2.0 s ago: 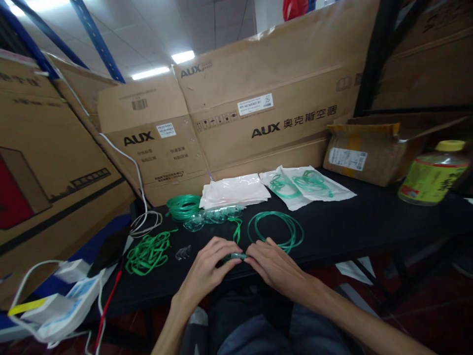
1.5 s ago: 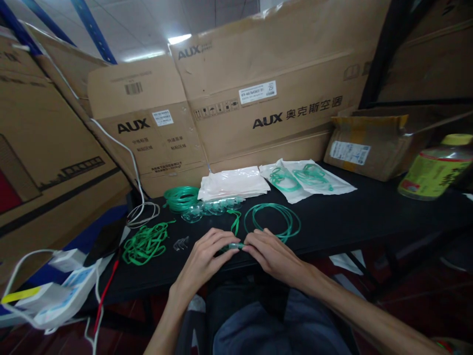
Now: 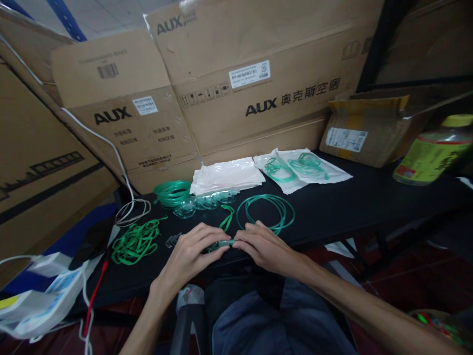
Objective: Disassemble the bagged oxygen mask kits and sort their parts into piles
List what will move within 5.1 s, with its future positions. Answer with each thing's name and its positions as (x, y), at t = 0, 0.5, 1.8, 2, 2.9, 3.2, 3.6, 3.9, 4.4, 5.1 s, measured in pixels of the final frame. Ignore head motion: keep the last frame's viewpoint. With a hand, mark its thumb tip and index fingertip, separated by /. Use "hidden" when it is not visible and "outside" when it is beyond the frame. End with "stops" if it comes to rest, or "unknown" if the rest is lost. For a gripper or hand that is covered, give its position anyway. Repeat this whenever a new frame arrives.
coil of green oxygen tubing: (265, 215) (263, 215) (265, 213) (269, 220) (272, 224) (273, 224) (272, 224) (274, 222) (270, 220) (211, 169)
clear green oxygen mask: (217, 245) (218, 246) (207, 234) stops
left hand: (224, 249)/(229, 240) (220, 248)/(227, 240) (260, 233)/(264, 223) (274, 242)/(274, 236) (253, 217)/(252, 215) (256, 221)/(255, 228) (269, 239)/(264, 235) (270, 245)/(265, 244) (265, 236)/(261, 237) (215, 187)/(213, 194)
right hand: (237, 245)/(238, 249) (234, 245)/(237, 251) (296, 255)/(278, 248) (293, 249)/(281, 242) (270, 238)/(267, 237) (273, 236)/(266, 235) (272, 231)/(263, 231) (271, 233)/(262, 230) (279, 250)/(270, 236) (276, 219)/(265, 206)

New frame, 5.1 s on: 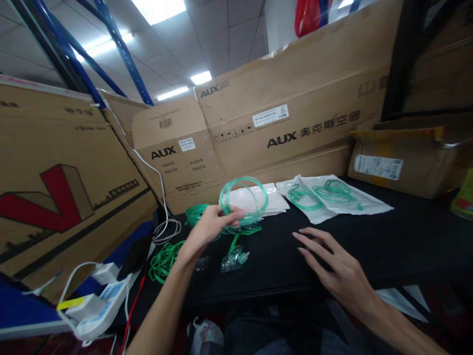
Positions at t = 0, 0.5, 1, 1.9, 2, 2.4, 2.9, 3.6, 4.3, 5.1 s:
coil of green oxygen tubing: (244, 200) (204, 199) (207, 209) hidden hidden hidden hidden hidden hidden hidden
clear green oxygen mask: (234, 259) (234, 259) (234, 259) (261, 239) (264, 241) (263, 241) (275, 236) (271, 246) (275, 244) (271, 244)
green elastic strap: (239, 235) (239, 235) (239, 235) (254, 234) (255, 234) (255, 237) (244, 250) (222, 254) (224, 257) (256, 287)
left hand: (244, 214)/(242, 220) (206, 204)/(200, 208) unknown
right hand: (305, 251)/(293, 236) (304, 258)/(290, 244) (306, 259)/(291, 245) (258, 247)/(254, 228) (259, 252)/(254, 232) (260, 247)/(256, 233) (275, 241)/(269, 229) (263, 246)/(260, 240) (266, 241)/(263, 239) (264, 241)/(260, 236)

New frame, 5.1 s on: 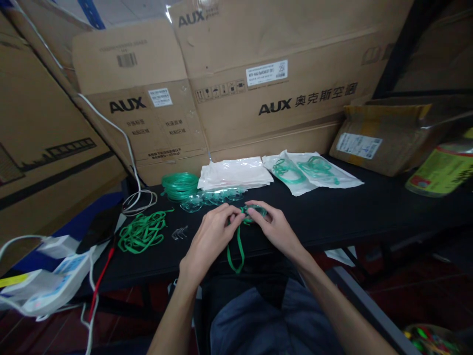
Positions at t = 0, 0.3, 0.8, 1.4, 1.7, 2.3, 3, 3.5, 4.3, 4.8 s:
clear green oxygen mask: (253, 213) (254, 213) (253, 214) (252, 215) (254, 214) (254, 215) (249, 211) (244, 207) (251, 215) (250, 214)
green elastic strap: (236, 251) (234, 254) (234, 252) (229, 247) (187, 216) (147, 224) hidden hidden hidden hidden
left hand: (245, 217)/(245, 219) (251, 224)/(251, 221) (245, 224)/(245, 223) (234, 216)/(233, 220) (189, 199)/(184, 200) (142, 209)/(138, 213) (241, 214)/(239, 218) (235, 207)/(240, 208) (241, 212)/(244, 209) (242, 212)/(242, 208)
right hand: (248, 210)/(244, 205) (249, 211)/(244, 204) (248, 220)/(241, 205) (248, 223)/(240, 206) (252, 222)/(242, 206) (250, 220)/(242, 206) (249, 226)/(241, 201) (246, 215)/(243, 199) stops

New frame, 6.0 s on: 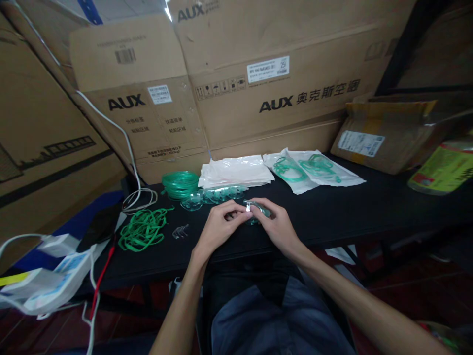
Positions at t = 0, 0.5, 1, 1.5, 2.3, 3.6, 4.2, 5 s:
clear green oxygen mask: (256, 212) (255, 213) (251, 217) (252, 215) (250, 213) (243, 222) (248, 212) (250, 185)
small metal nose clip: (248, 207) (246, 206) (246, 212) (241, 212) (236, 211) (187, 230) (187, 229) hidden
left hand: (252, 214)/(250, 216) (250, 212)/(247, 216) (250, 218)/(250, 203) (245, 219)/(247, 206) (240, 218)/(242, 207) (188, 237)/(189, 220) (184, 238)/(186, 222) (227, 190)/(233, 184)
right hand: (251, 207)/(247, 205) (249, 209)/(245, 207) (248, 207)/(243, 214) (245, 212)/(241, 209) (242, 220)/(239, 210) (239, 222)/(236, 217) (246, 214)/(246, 204) (248, 187)/(246, 178)

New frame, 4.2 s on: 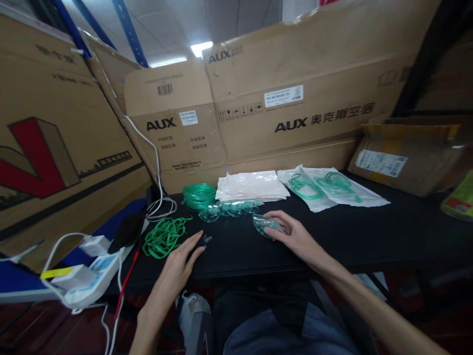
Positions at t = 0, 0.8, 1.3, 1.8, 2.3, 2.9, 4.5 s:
clear green oxygen mask: (267, 226) (268, 199) (264, 204) (258, 206) (254, 208) (260, 206) (260, 206)
left hand: (204, 247)/(206, 232) (245, 203)/(251, 198) (244, 204)/(250, 201) (244, 205)/(249, 201) (244, 205)/(249, 201) (174, 208)/(176, 205) unknown
right hand: (266, 228)/(265, 218) (266, 201)/(263, 192) (265, 205)/(261, 198) (262, 207)/(255, 200) (261, 208)/(252, 202) (267, 202)/(259, 198) unknown

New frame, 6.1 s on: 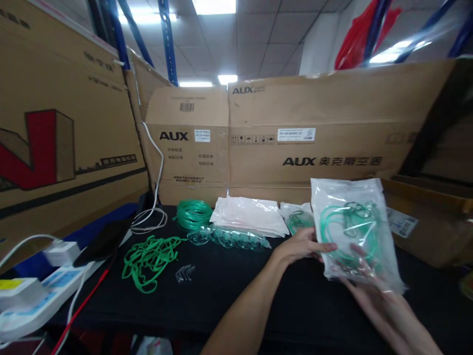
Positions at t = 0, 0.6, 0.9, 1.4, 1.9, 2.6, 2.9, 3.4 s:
white and clear packaging bag: (355, 233) (353, 238) (308, 207) (266, 205) (267, 215) (263, 214) stops
oxygen mask with green tubing attached: (352, 239) (352, 251) (340, 263) (358, 268) (361, 272) (388, 269) (401, 274) (358, 283)
left hand: (345, 251)/(340, 241) (316, 219)/(319, 233) (275, 200)/(281, 209) (244, 203)/(245, 204) (252, 211)/(252, 221) unknown
right hand: (363, 260)/(357, 251) (361, 262)/(360, 256) (360, 277)/(356, 274) (374, 282)/(376, 275) (375, 282)/(376, 275) (398, 282)/(410, 286) (415, 292)/(422, 294) (388, 306)/(380, 300)

